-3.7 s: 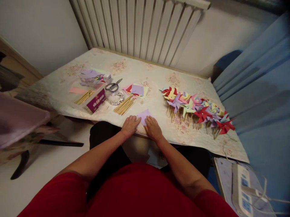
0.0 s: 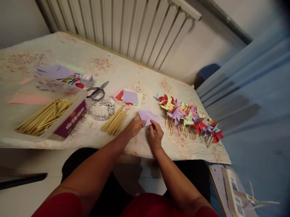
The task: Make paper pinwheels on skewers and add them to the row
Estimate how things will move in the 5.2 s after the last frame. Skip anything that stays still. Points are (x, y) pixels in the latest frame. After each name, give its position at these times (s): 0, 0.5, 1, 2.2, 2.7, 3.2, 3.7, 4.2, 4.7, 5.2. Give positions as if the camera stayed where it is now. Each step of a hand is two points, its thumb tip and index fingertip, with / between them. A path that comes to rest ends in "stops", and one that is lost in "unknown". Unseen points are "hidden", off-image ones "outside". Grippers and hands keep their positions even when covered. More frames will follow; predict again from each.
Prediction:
purple paper pinwheel: (148, 118) (146, 116) (145, 117) (147, 118) (148, 119) (152, 127) (151, 127) (151, 127) (151, 119) (148, 118)
left hand: (147, 121)/(151, 114) (147, 118)/(147, 118) (146, 120)/(145, 120) (146, 122)/(148, 123) (147, 122)/(148, 124) (151, 131)/(153, 130) (149, 131)/(152, 129) (149, 131)/(152, 128) (150, 123)/(149, 120) (149, 121)/(148, 121)
right hand: (152, 126)/(150, 120) (151, 125)/(148, 124) (149, 124)/(148, 125) (150, 122)/(150, 125) (156, 124)/(155, 124) (153, 125)/(152, 125) (151, 126)/(151, 123) (150, 127)/(150, 125) (152, 120)/(154, 117) (149, 119)/(152, 116)

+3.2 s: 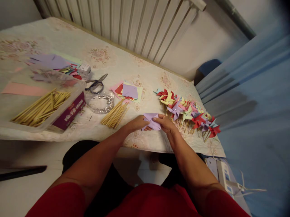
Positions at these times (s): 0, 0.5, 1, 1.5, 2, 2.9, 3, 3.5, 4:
purple paper pinwheel: (151, 121) (151, 121) (150, 122) (151, 113) (148, 112) stops
left hand: (150, 125)/(153, 123) (149, 125)/(152, 123) (149, 125)/(152, 122) (150, 117)/(149, 114) (149, 115)/(148, 115) (146, 113)/(144, 113) (146, 113)/(144, 114) (147, 115)/(145, 115) (148, 114)/(145, 118)
right hand: (153, 119)/(152, 119) (151, 120)/(151, 117) (150, 121)/(150, 119) (151, 114)/(154, 111) (149, 113)/(151, 111) (154, 122)/(155, 118) (151, 124)/(151, 119) (149, 120)/(147, 120) (149, 116)/(148, 119)

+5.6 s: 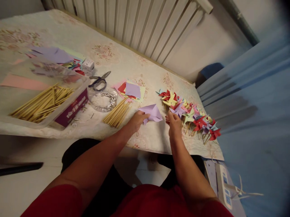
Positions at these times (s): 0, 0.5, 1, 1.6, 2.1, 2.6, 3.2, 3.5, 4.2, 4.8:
purple paper pinwheel: (152, 113) (153, 120) (154, 119) (152, 113) stops
left hand: (152, 115)/(150, 116) (152, 123)/(153, 121) (153, 121)/(152, 121) (152, 114)/(151, 114) (152, 114)/(150, 114) (150, 113)/(149, 113) (151, 113)/(149, 116) stops
right hand: (169, 112)/(166, 115) (153, 120)/(154, 119) (153, 120)/(152, 118) (153, 112)/(154, 111) (151, 113)/(151, 111) (155, 125)/(156, 120) (152, 118)/(151, 121) stops

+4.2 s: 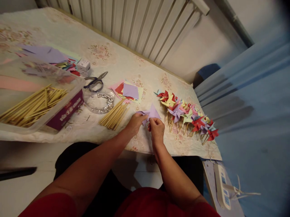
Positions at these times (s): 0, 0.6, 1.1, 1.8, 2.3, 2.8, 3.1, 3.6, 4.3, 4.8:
purple paper pinwheel: (150, 114) (150, 114) (150, 114) (152, 120) (152, 124) (151, 124) (154, 119) (151, 117) (148, 116) (148, 116)
left hand: (150, 116)/(148, 117) (150, 116)/(147, 117) (150, 115)/(148, 117) (153, 122)/(151, 121) (153, 125)/(152, 124) (152, 125)/(150, 125) (149, 112)/(151, 117) (152, 117)/(151, 118) (149, 116)/(148, 116) (148, 116)/(146, 117)
right hand: (151, 118)/(149, 122) (150, 119)/(149, 122) (150, 118)/(149, 121) (164, 114)/(164, 111) (153, 123)/(154, 123) (151, 124)/(152, 123) (155, 119)/(156, 118) (152, 117)/(154, 117) (158, 120)/(156, 122) (150, 125)/(149, 123)

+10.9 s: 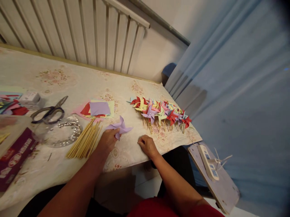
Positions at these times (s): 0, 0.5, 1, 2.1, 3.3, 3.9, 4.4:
right hand: (140, 142)/(140, 144) (140, 142)/(140, 144) (141, 142)/(140, 144) (141, 139)/(141, 141) (122, 130)/(122, 133) stops

